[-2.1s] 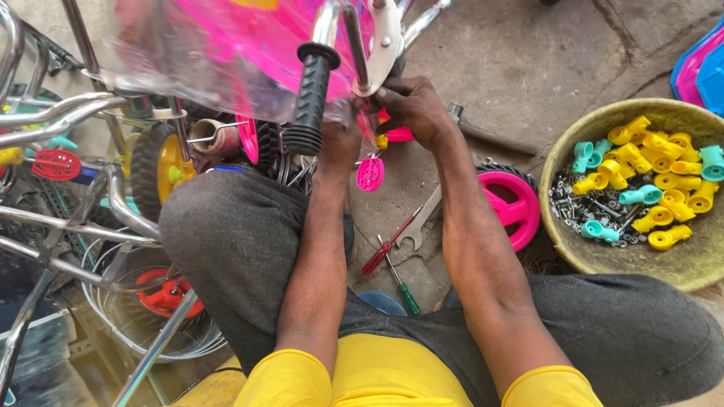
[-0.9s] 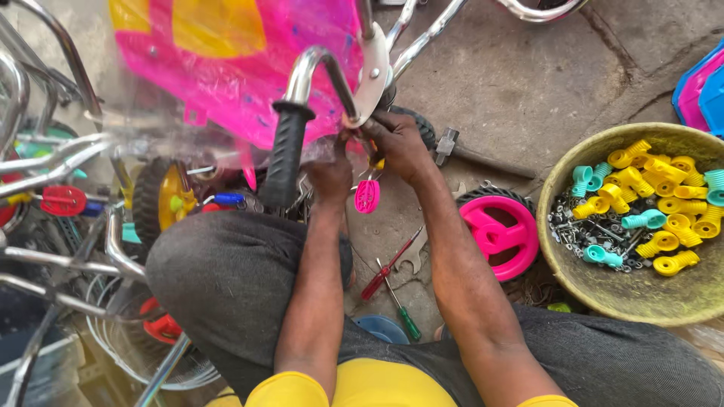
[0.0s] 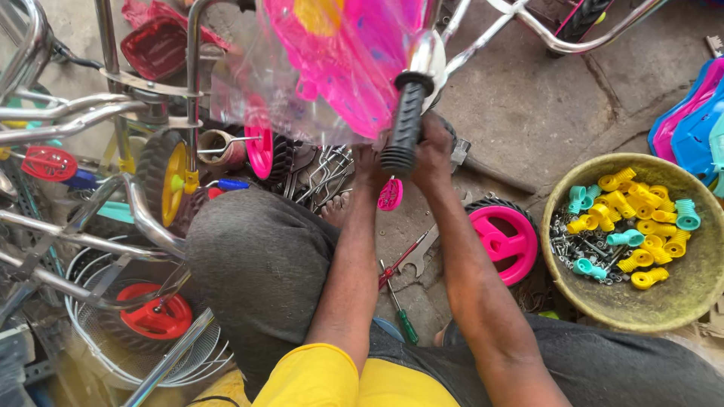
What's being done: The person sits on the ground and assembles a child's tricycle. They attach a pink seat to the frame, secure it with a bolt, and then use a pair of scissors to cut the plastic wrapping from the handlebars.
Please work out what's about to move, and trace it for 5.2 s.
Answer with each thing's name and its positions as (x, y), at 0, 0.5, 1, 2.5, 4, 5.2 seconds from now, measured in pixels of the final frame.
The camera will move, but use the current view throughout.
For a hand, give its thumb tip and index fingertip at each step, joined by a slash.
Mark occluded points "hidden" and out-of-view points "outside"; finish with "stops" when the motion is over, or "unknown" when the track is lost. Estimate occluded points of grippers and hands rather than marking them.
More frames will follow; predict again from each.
child's tricycle with plastic-wrapped pink front panel: (385, 74) (385, 69) (392, 76) (346, 73) (494, 58) (506, 110)
left hand: (392, 149)/(390, 133) (393, 131)/(385, 125) (399, 124)/(395, 117) (349, 112)/(370, 117) (544, 67)/(466, 46) (552, 105)/(486, 82)
right hand: (390, 131)/(406, 117) (386, 118)/(419, 95) (397, 113)/(416, 98) (389, 103)/(379, 112) (577, 26)/(565, 26) (580, 101)/(587, 105)

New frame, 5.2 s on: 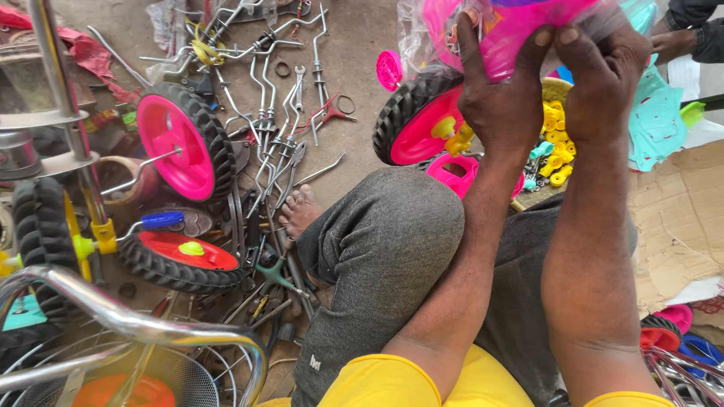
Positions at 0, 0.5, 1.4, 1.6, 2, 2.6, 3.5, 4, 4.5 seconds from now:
child's tricycle with plastic-wrapped pink front panel: (492, 51) (508, 45) (484, 46) (486, 39) (491, 27) (493, 21) (564, 20) (571, 3) outside
left hand: (551, 39)/(462, 24) (562, 47)/(465, 30) (555, 31)/(460, 26) (553, 25)/(457, 25) (549, 29)/(459, 25) (534, 32)/(471, 28) (617, 80)/(558, 28) outside outside
right hand: (570, 33)/(564, 36) (618, 19)/(583, 27) (553, 16)/(546, 8) (552, 15)/(548, 4) (563, 15)/(556, 23) (550, 17)/(551, 34) (662, 11)/(646, 20) (684, 47)/(651, 35) (698, 23)/outside

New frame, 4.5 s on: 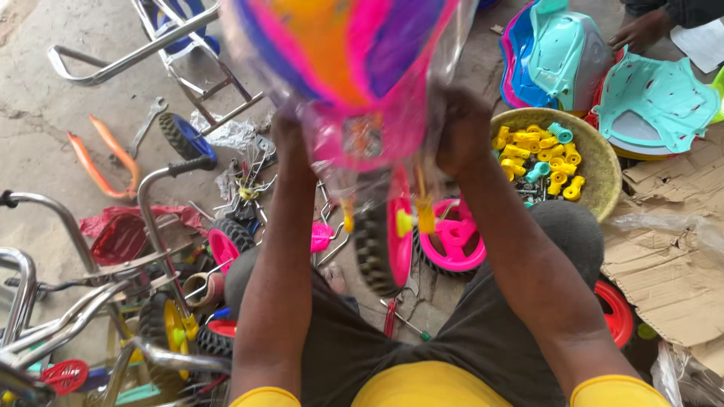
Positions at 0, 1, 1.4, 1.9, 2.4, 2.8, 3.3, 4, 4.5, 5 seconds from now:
child's tricycle with plastic-wrapped pink front panel: (356, 96) (353, 117) (351, 112) (351, 110) (344, 105) (327, 114) (313, 127) (302, 124) (293, 132) (292, 129)
left hand: (290, 95)/(298, 90) (281, 100)/(288, 95) (283, 106)/(281, 101) (283, 104)/(294, 101) (279, 105)/(295, 111) (298, 149)/(305, 140) (252, 154)/(248, 155) (299, 165)/(284, 149) (225, 164)/(224, 165) (297, 170)/(280, 157)
right hand: (436, 84)/(415, 73) (409, 124)/(403, 109) (437, 112)/(436, 103) (433, 107)/(423, 97) (412, 129)/(423, 133) (331, 186)/(334, 171) (359, 181)/(347, 149) (307, 199)/(290, 153) (292, 196)/(276, 152) (289, 189)/(276, 161)

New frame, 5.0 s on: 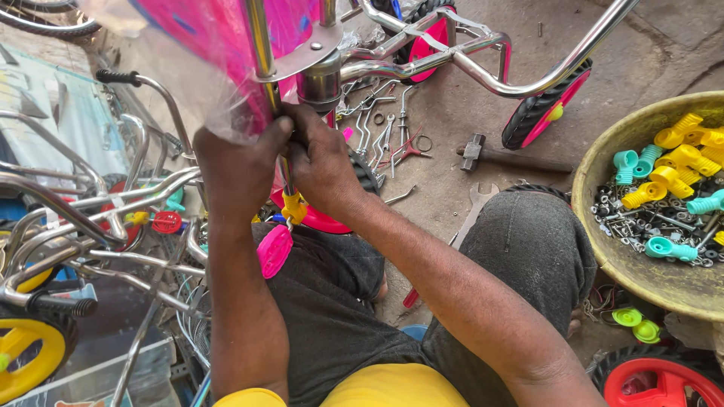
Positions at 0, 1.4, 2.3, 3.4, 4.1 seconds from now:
child's tricycle with plastic-wrapped pink front panel: (300, 74) (341, 88) (438, 60) (417, 45) (420, 47)
left hand: (282, 129)/(271, 108) (238, 108)/(257, 112) (365, 97)/(372, 91) (345, 58)/(356, 54) (349, 62)/(366, 53)
right hand: (286, 141)/(280, 106) (319, 142)/(326, 106) (598, 136)/(593, 116) (455, 56)/(457, 15) (455, 53)/(465, 36)

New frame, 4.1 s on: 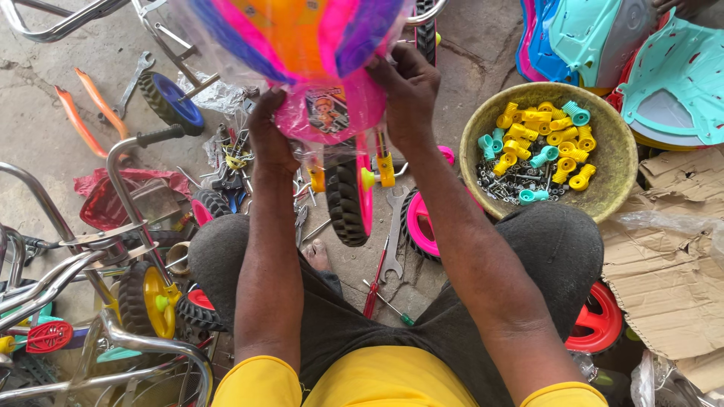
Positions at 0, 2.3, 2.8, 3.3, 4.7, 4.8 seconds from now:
child's tricycle with plastic-wrapped pink front panel: (328, 74) (321, 124) stops
left hand: (278, 91)/(289, 83) (434, 185)/(432, 187) (433, 200)/(431, 203) (440, 233)/(431, 227) (452, 237)/(444, 244) (449, 229)/(455, 250)

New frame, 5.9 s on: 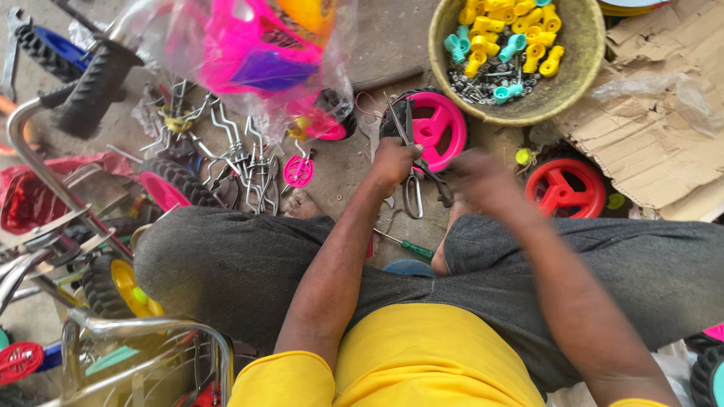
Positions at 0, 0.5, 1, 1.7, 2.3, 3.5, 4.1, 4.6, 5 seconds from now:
child's tricycle with plastic-wrapped pink front panel: (266, 57) (266, 57) (266, 57) (266, 57) (266, 57) (199, 73) (188, 85) (195, 110) hidden
large metal scissors: (411, 156) (373, 123) (386, 145) (403, 139) (428, 129) (403, 123) (406, 137) (417, 156) (411, 162)
left hand: (416, 149)/(417, 152) (373, 137)/(372, 127) (395, 149)/(391, 141) (405, 127)/(411, 131) (411, 129)/(417, 125) (214, 113)/(217, 107) (154, 141)/(158, 138) (112, 112)/(65, 87) unknown
right hand: (455, 185)/(456, 160) (437, 132)/(436, 119) (413, 140)/(409, 133) (412, 178)/(417, 138) (421, 109)/(423, 110) (399, 100)/(394, 103) (392, 134)/(403, 113) (411, 146)/(417, 134) (420, 151)/(430, 151)

